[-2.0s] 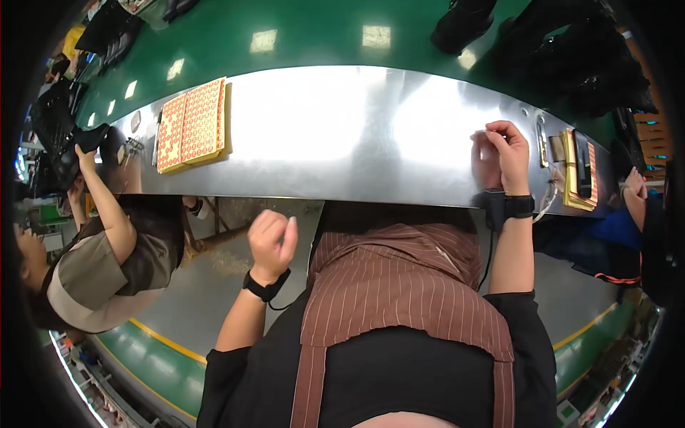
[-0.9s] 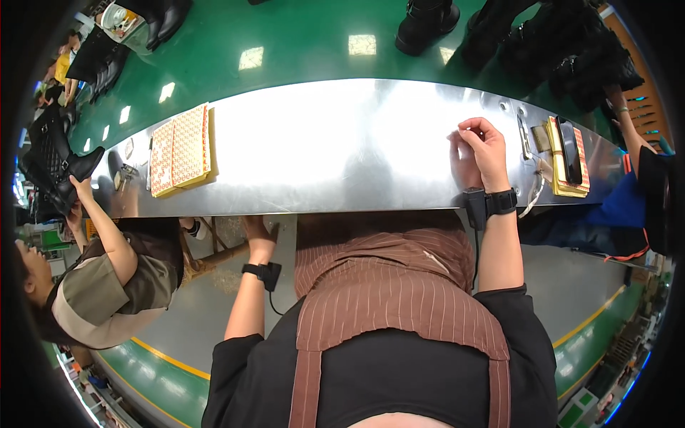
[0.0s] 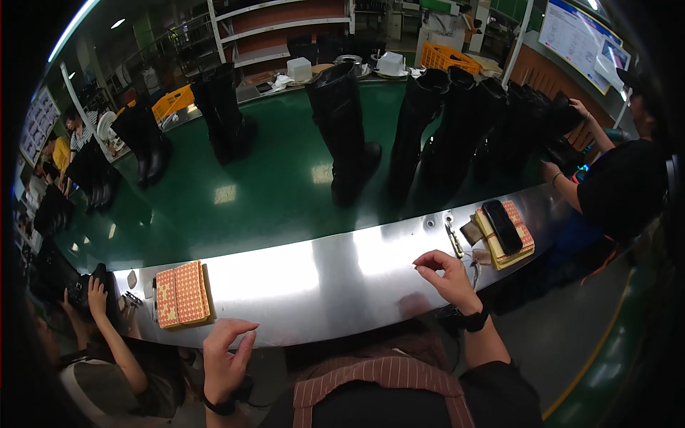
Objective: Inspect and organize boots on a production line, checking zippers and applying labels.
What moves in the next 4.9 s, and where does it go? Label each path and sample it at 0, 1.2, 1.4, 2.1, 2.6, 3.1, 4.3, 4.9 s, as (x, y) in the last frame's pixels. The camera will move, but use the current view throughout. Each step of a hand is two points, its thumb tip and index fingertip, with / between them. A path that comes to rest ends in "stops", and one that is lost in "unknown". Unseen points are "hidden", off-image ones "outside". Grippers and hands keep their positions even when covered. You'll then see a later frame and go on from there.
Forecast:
tall black quilted boot: (344, 131) (386, 105) (365, 97) (298, 224) (267, 248) (279, 251) (268, 250) (257, 243)
tall black quilted boot: (415, 128) (415, 123) (395, 124) (395, 202) (450, 198) (462, 211) stops
left hand: (253, 335)/(253, 326) (419, 153)/(388, 127) (392, 128)/(377, 132) (362, 335)/(346, 267) (296, 313)/(229, 296) (249, 274)/(222, 266) (280, 331)/(149, 264) (320, 315)/(310, 298)
right hand: (419, 270)/(416, 265) (407, 288)/(411, 289) (407, 285)/(410, 286) (346, 299)/(378, 240) (439, 248)/(440, 237) (465, 285)/(485, 274) (365, 273)/(368, 273) (329, 293)/(339, 304)

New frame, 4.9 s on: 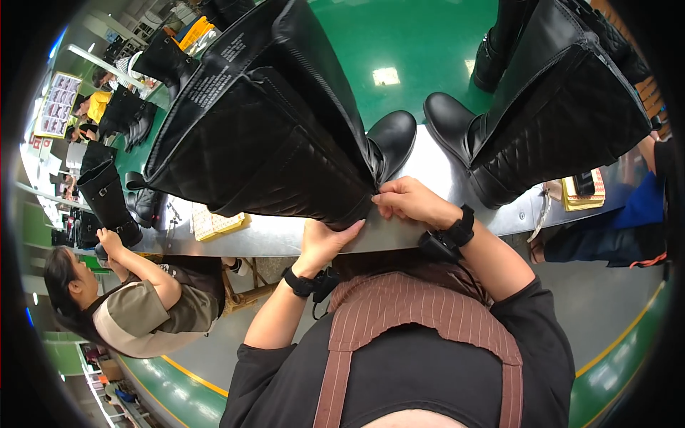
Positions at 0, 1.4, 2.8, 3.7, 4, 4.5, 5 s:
tall black quilted boot: (289, 139) (271, 144) (273, 170) (249, 147) (236, 160) stops
tall black quilted boot: (541, 123) (541, 123) (541, 123) (541, 123) (549, 125) (542, 149) (528, 124)
left hand: (362, 223)/(354, 203) (361, 224)/(348, 202) (330, 199)/(167, 218) (314, 205)/(293, 193) (316, 238)/(297, 238) (459, 128)/(442, 100) (468, 153)/(453, 107)
right hand: (375, 198)/(385, 213) (340, 153)/(347, 195) (365, 145)/(357, 177) unknown

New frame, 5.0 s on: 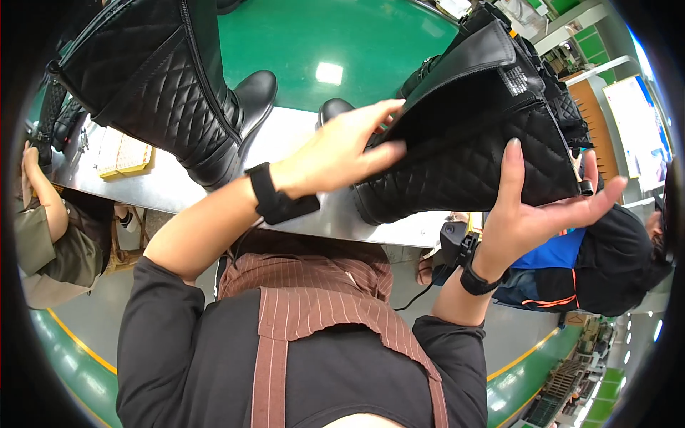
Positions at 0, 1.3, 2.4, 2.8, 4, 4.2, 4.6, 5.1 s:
tall black quilted boot: (171, 96) (171, 96) (168, 90) (155, 118) (163, 144) (284, 74) (412, 195) (374, 156)
tall black quilted boot: (466, 144) (451, 134) (429, 117) (382, 150) (374, 186) (221, 163) (377, 91) (517, 151)
left hand: (399, 151)/(399, 108) (399, 131)/(315, 176) (222, 188)/(208, 146) (239, 166)/(237, 146) (266, 168)/(269, 152) (268, 161)/(266, 136) (259, 161)/(249, 119) (248, 129)/(283, 131)
right hand: (511, 145)/(620, 173) (352, 208)/(376, 190) (337, 189)/(346, 164) (323, 179)/(321, 158) (322, 178)/(341, 136) (336, 145)/(323, 133) (350, 135)/(318, 131) (362, 157)/(333, 149)

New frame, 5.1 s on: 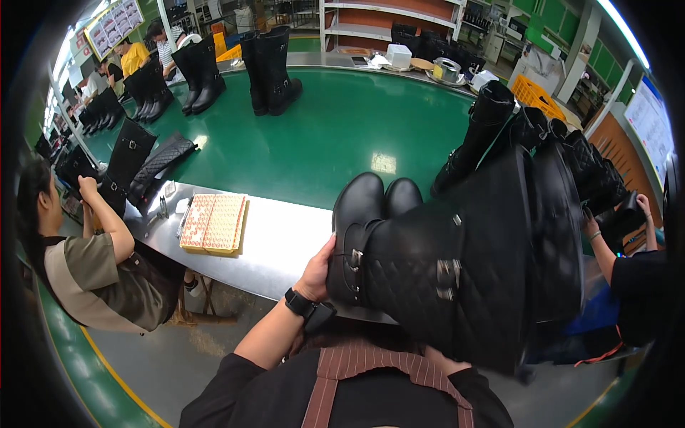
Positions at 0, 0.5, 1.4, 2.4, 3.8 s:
tall black quilted boot: (433, 262) (354, 165) (351, 166) (374, 161) (472, 248)
tall black quilted boot: (551, 230) (433, 169) (421, 174) (442, 170) (529, 267)
left hand: (328, 237)/(358, 239) (313, 235)/(340, 230) (309, 235)/(333, 228) (325, 237)/(355, 232) (365, 259)/(386, 249)
right hand: (423, 258)/(399, 253) (433, 252)/(406, 239) (429, 252)/(404, 239) (434, 257)/(405, 243) (444, 292)/(455, 258)

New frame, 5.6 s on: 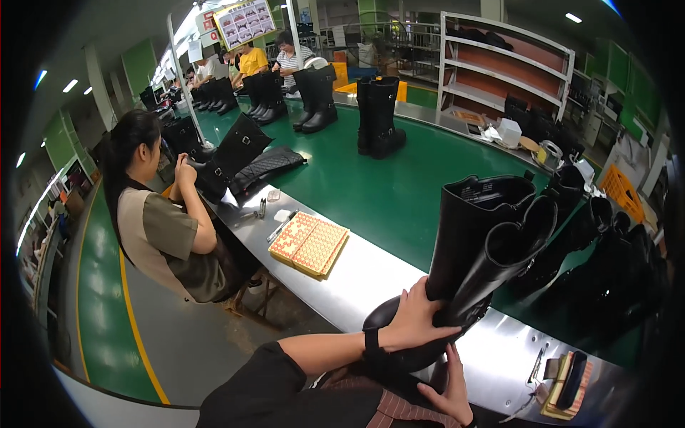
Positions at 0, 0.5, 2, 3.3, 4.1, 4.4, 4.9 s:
tall black quilted boot: (471, 294) (445, 193) (464, 139) (464, 146) (457, 142) stops
tall black quilted boot: (462, 235) (456, 106) (434, 131) stops
left hand: (453, 329)/(445, 303) (446, 226)/(429, 203) (458, 192)/(459, 167) (462, 215)/(456, 201) (437, 205)/(431, 196) (445, 192)/(429, 172) (464, 196)/(451, 186)
right hand: (420, 387)/(450, 348) (453, 378)/(462, 369) (458, 356)/(464, 351) unknown

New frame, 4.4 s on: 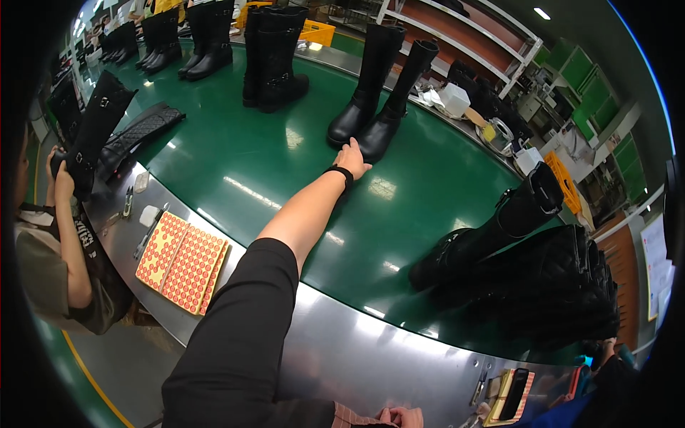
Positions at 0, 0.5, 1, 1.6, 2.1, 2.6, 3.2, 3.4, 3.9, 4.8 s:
left hand: (368, 168)/(349, 139) (393, 175)/(376, 160) (401, 166)/(398, 136) (387, 169)/(395, 155) (374, 185)/(376, 172) (319, 381)/(331, 351) (274, 353)/(275, 325) (267, 352)/(266, 322) (284, 359)/(278, 330) (280, 357)/(276, 329)
right hand: (387, 409)/(390, 413) (386, 418)/(388, 415) (386, 427)/(385, 423) (384, 414)/(386, 413) (383, 409)/(390, 417) (386, 401)/(392, 408) (388, 401)/(395, 406) (385, 396)/(391, 403) (393, 403)/(397, 408) (387, 398)/(394, 406)

